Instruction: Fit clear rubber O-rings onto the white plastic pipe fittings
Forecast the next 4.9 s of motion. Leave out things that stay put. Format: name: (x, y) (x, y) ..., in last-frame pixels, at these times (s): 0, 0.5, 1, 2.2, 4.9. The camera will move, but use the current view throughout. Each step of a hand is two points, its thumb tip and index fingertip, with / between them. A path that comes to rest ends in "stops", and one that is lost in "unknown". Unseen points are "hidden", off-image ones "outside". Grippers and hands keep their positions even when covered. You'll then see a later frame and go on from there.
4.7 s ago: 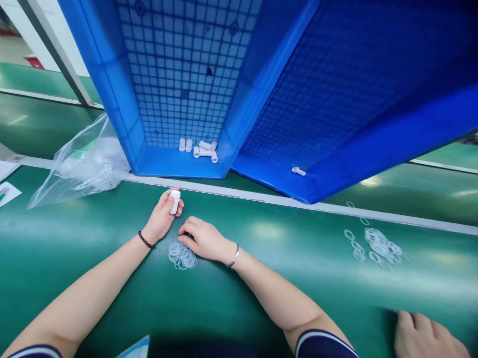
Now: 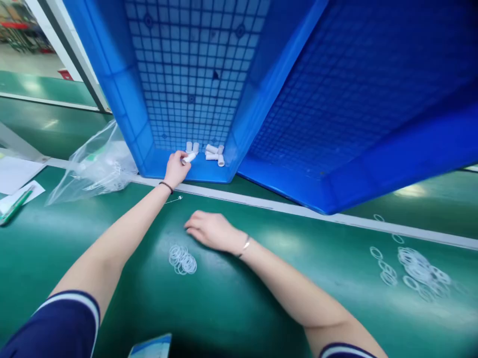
white plastic pipe fitting: (190, 157) (177, 201) (187, 216) (186, 213) (187, 218)
left hand: (187, 165)/(188, 157) (179, 201)/(180, 194) (192, 219)/(190, 215) (190, 209)/(191, 211) (191, 217)/(193, 215)
right hand: (195, 225)/(191, 225) (188, 210)/(188, 211) (193, 206)/(193, 209) (199, 197)/(199, 194) (192, 208)/(195, 211)

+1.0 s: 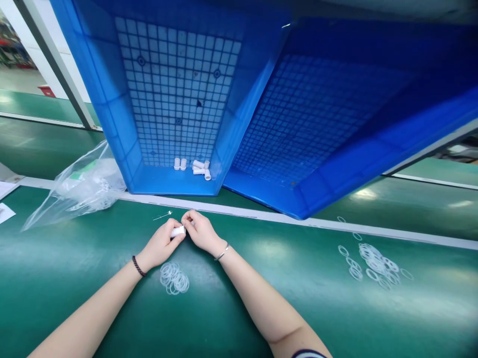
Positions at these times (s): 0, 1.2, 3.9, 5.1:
left hand: (183, 234)/(181, 230) (181, 224)/(182, 226) (182, 231)/(183, 229) unknown
right hand: (184, 220)/(183, 223) (189, 211)/(189, 208) (183, 223)/(185, 226) unknown

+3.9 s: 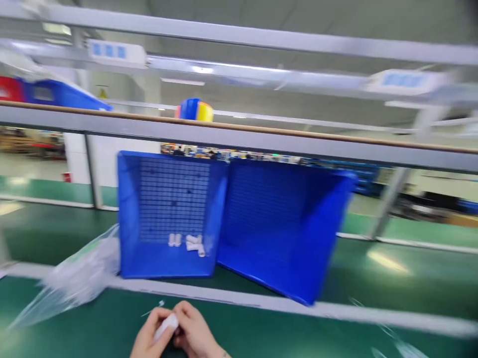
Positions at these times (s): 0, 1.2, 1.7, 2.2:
white plastic pipe fitting: (167, 325) hidden hidden outside

